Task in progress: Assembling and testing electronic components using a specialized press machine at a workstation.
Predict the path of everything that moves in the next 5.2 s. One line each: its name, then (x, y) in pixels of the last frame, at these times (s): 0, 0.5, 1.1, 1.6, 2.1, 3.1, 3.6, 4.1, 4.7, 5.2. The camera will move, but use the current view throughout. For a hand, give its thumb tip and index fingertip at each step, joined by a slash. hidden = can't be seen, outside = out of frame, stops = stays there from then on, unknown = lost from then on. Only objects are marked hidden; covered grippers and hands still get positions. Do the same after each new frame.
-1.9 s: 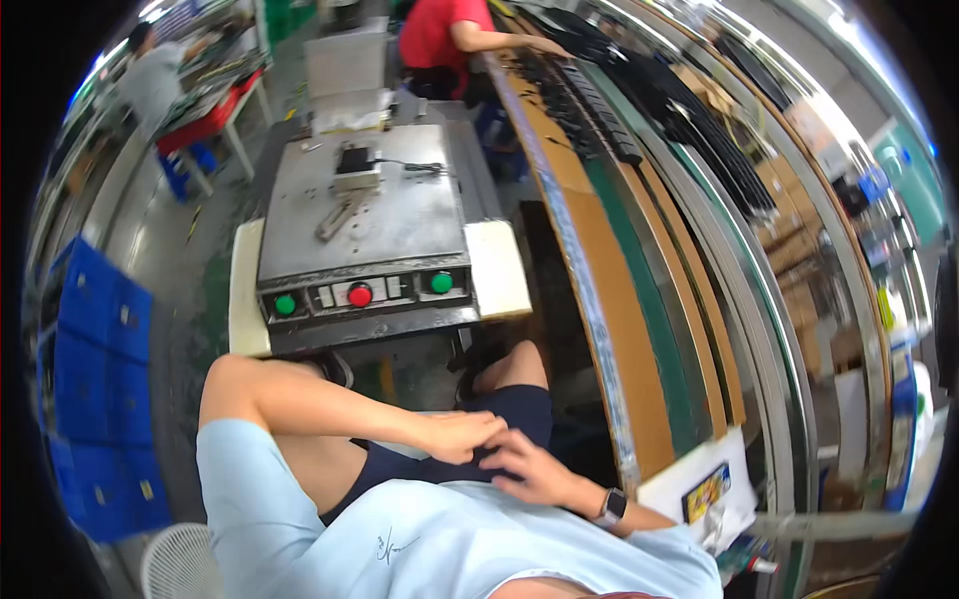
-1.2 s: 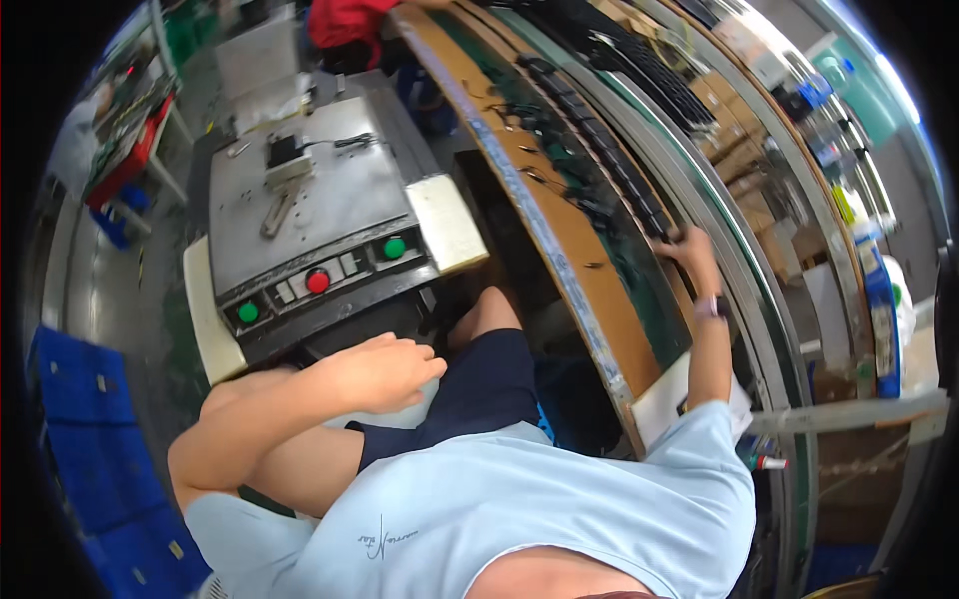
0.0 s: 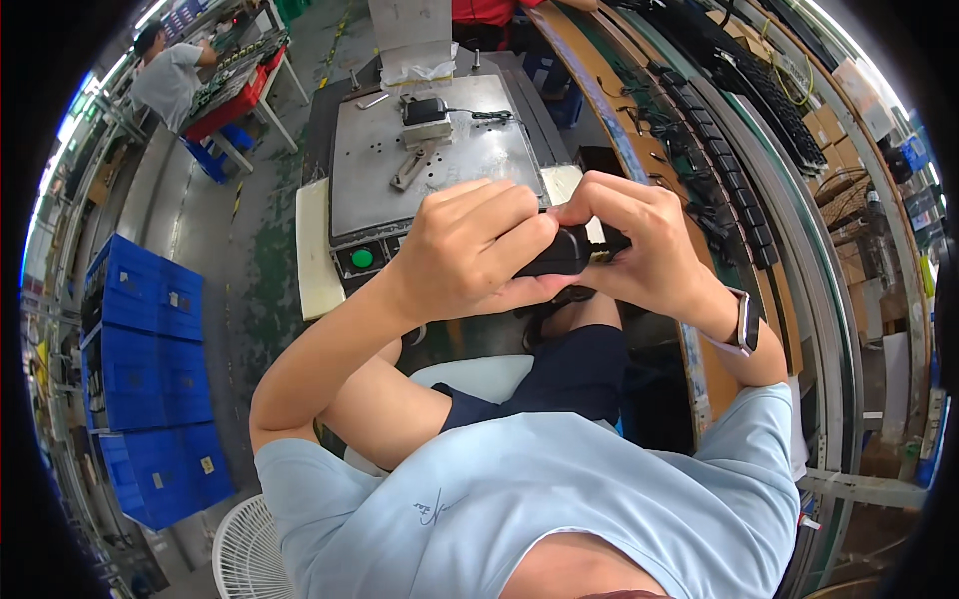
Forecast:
black power adapter with cord: (424, 111) (424, 111) (424, 111) (424, 111) (424, 111) (366, 281) (352, 271) (601, 147) hidden hidden
black power adapter with cord: (554, 250) (530, 227) (499, 192) (480, 218) (557, 134) (425, 116) (418, 113) hidden hidden (424, 119)
black power adapter with cord: hidden hidden hidden hidden hidden hidden (764, 258) (764, 258) (765, 261) (781, 113)
left hand: (553, 261)/(549, 230) (540, 247)/(524, 204) (482, 135)/(485, 151) (442, 115)/(478, 188) (415, 136)/(395, 121) (390, 276)/(369, 261) (371, 274)/(351, 256) (430, 237)/(440, 187) (407, 208)/(411, 199) (421, 132)/(402, 98)
right hand: (570, 271)/(570, 225) (546, 257)/(553, 206) (494, 231)/(493, 197) (496, 190)/(471, 236) (568, 134)/(554, 139) (466, 165)/(430, 110) (528, 238)/(495, 174) (590, 179)/(589, 153) (749, 266)/(770, 257) (773, 132)/(782, 94)

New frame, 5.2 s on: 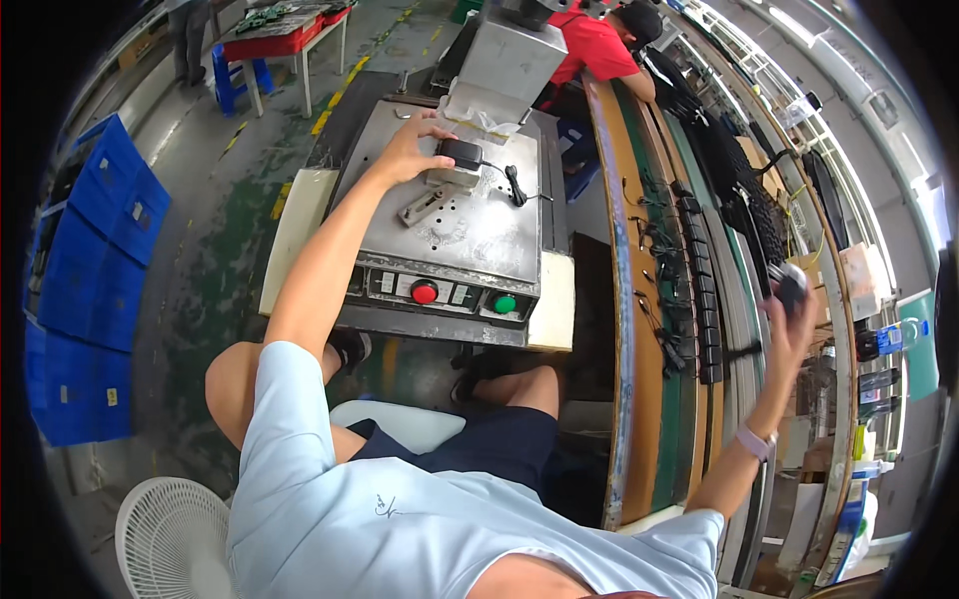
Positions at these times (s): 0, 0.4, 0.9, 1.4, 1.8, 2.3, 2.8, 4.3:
black power adapter with cord: (460, 153) (398, 192) (341, 284) (602, 266) hidden hidden hidden hidden
black power adapter with cord: (788, 291) (517, 159) (467, 154) (464, 153) (462, 151) (460, 150) (409, 214) (702, 278)
black power adapter with cord: (716, 376) (716, 376) (716, 376) (716, 376) (716, 376) (775, 358) (558, 179) hidden
left hand: (449, 163)/(448, 120) (382, 186)/(395, 154) (361, 288)/(345, 267) (456, 288)/(457, 244) (399, 309)/(421, 304) (439, 149)/(427, 126) (392, 218)/(401, 170) (490, 352)/(500, 321)
right hand: (772, 300)/(796, 270) (512, 175)/(521, 145) (515, 303)/(487, 227) (598, 291)/(606, 269) (764, 415)/(770, 427) (759, 359)/(786, 343) (551, 195)/(560, 164) (693, 301)/(707, 284)

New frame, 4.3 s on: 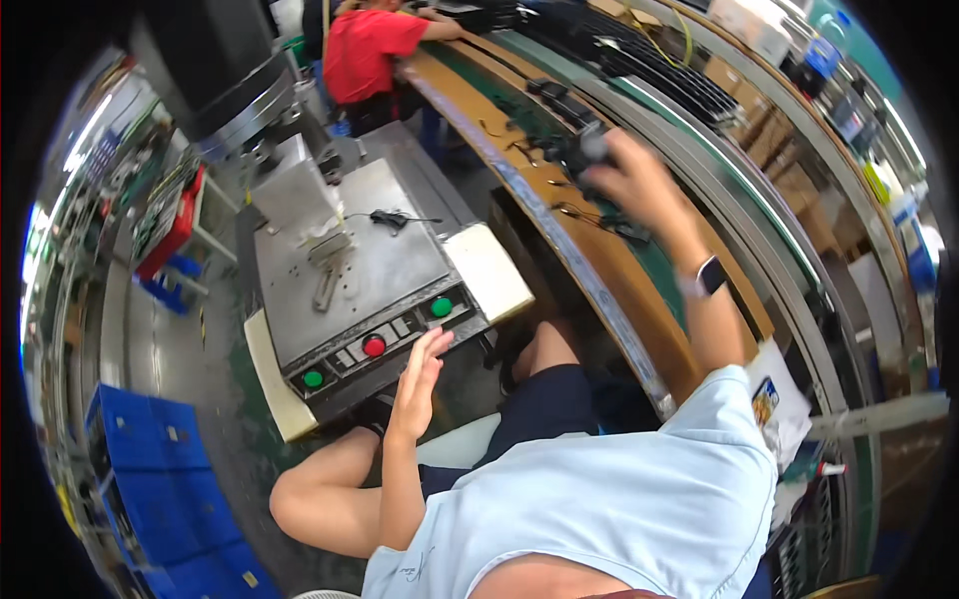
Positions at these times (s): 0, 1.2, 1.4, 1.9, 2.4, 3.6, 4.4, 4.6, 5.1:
black power adapter with cord: hidden (321, 228) (330, 335) (327, 377) (546, 146) hidden hidden hidden hidden
black power adapter with cord: hidden (457, 143) (358, 201) (328, 222) hidden (306, 255) (316, 385) (379, 318) hidden
black power adapter with cord: (659, 208) (659, 208) (659, 208) (659, 208) hidden (420, 167) (321, 229) stops
left hand: (436, 362)/(437, 329) (305, 252)/(287, 220) (296, 352)/(285, 322) (331, 373)/(310, 370) (351, 340)/(353, 312) (299, 268)/(285, 235) (332, 374)/(310, 369) (366, 313)/(360, 288) (409, 369)/(423, 360)
right hand: (594, 179)/(595, 154) (463, 166)/(458, 136) (369, 216)/(356, 190) (452, 311)/(393, 262) (558, 181)/(556, 154) (445, 180)/(432, 147) (450, 313)/(394, 275) (389, 360)/(367, 308) (734, 191)/(746, 193)

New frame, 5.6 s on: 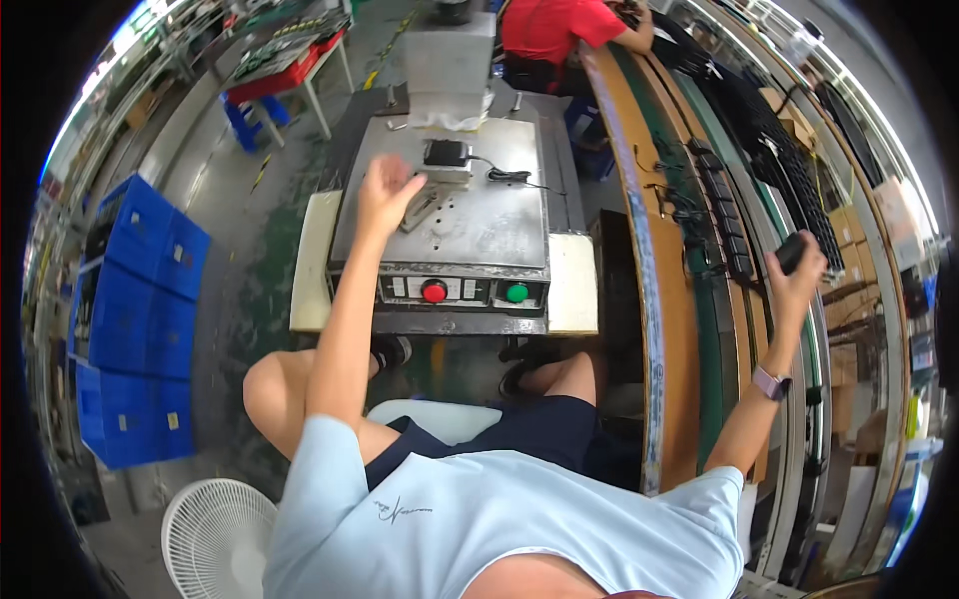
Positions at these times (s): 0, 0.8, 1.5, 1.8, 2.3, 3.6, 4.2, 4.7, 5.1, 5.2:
black power adapter with cord: (445, 153) (388, 308) (360, 294) (539, 247) hidden hidden hidden hidden hidden hidden
black power adapter with cord: (790, 253) (448, 153) (450, 154) hidden hidden (393, 309) (450, 271) (817, 315) (815, 385) (815, 385)
black power adapter with cord: (740, 267) (740, 267) (740, 267) (740, 267) (740, 267) (450, 149) stops
left hand: (423, 184)/(408, 165) (368, 291)/(385, 273) (374, 292)/(357, 273) (507, 264)/(515, 225) (488, 370)/(498, 345) (383, 301)/(387, 274) (447, 277)/(445, 252) (495, 375)/(507, 360) (470, 393)/(473, 391) (468, 394)/(472, 392)
right hand: (772, 258)/(798, 239) (459, 164)/(446, 136) (522, 296)/(500, 229) (528, 281)/(529, 261) (801, 366)/(817, 365) (473, 168)/(457, 133) (463, 323)/(458, 265) (815, 308)/(823, 302) (706, 149)/(723, 140) (686, 143)/(700, 132)

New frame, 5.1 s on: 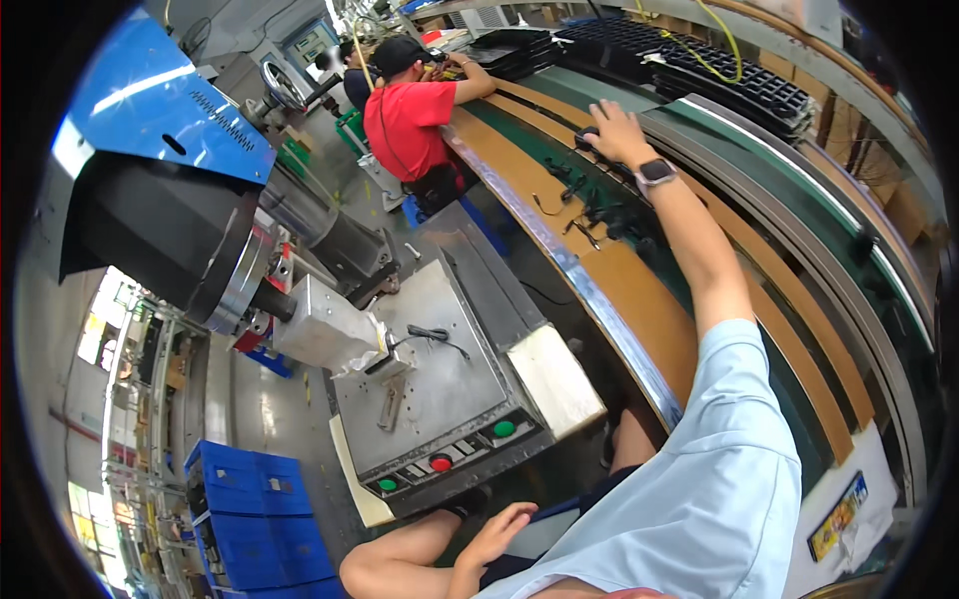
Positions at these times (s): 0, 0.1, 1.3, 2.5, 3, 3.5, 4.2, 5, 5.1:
black power adapter with cord: hidden hidden (710, 254) outside (362, 574) outside (368, 598) outside outside
black power adapter with cord: (587, 139) hidden hidden (710, 252) stops
black power adapter with cord: (688, 210) (688, 209) hidden (806, 374) stops
black power adapter with cord: (671, 195) (671, 194) hidden (794, 350) stops
black power adapter with cord: (655, 181) (655, 181) hidden (778, 331) stops
left hand: (524, 520)/(532, 512) (524, 520)/(533, 513) (523, 542)/(525, 525) (446, 555)/(386, 519) (425, 526)/(382, 514) (436, 571)/(375, 541) (451, 556)/(400, 541) (441, 570)/(392, 569) (442, 572)/(395, 571)
right hand: (587, 134)/(592, 109) (570, 144)/(572, 120) (725, 261)/(750, 234) (450, 553)/(431, 508) (412, 511)/(422, 479) (432, 561)/(404, 544) (444, 545)/(452, 546) (433, 569)/(459, 580) (434, 571)/(460, 584)

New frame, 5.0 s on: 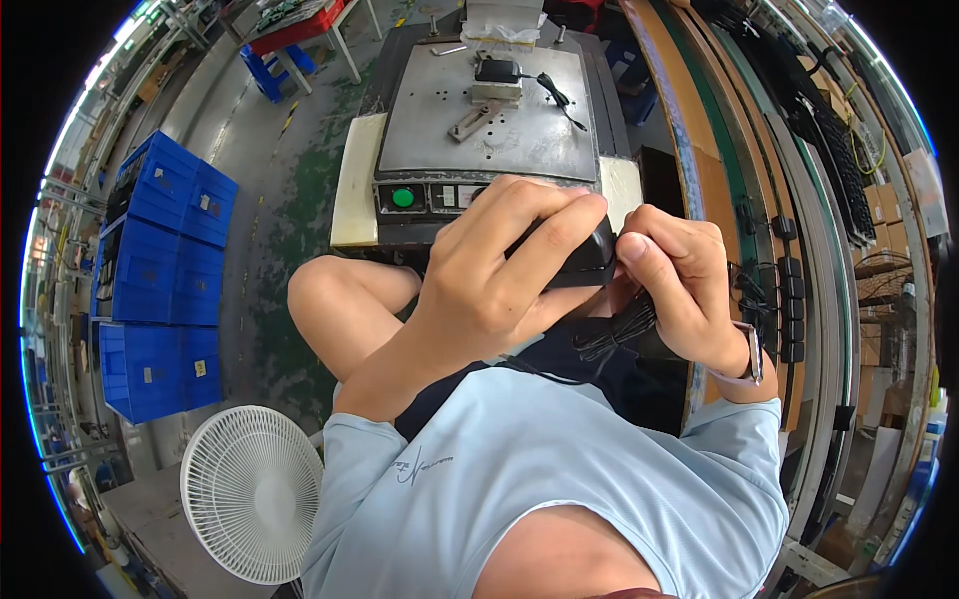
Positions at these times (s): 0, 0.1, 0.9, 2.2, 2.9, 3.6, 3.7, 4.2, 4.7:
black power adapter with cord: (498, 70) (498, 70) (498, 70) (445, 186) hidden hidden hidden hidden hidden
black power adapter with cord: (581, 252) (582, 256) (639, 142) (497, 66) stops
black power adapter with cord: (784, 228) (784, 228) (784, 228) (784, 228) (784, 228) (775, 144) (689, 138) (570, 205) (573, 218)
left hand: (582, 265)/(601, 210) (579, 269)/(601, 216) (497, 137)/(481, 97) (468, 190)/(450, 167) (435, 245)/(450, 238) (573, 189)/(583, 165) (622, 185)/(637, 152) (578, 221)/(580, 175) (589, 262)/(565, 181)
right hand: (619, 245)/(625, 278) (619, 248)/(626, 283) (626, 170)/(631, 148) (539, 222)/(528, 152) (836, 307)/(843, 311) (763, 164)/(767, 117) (702, 165)/(687, 109) (609, 221)/(588, 173) (584, 246)/(575, 193)

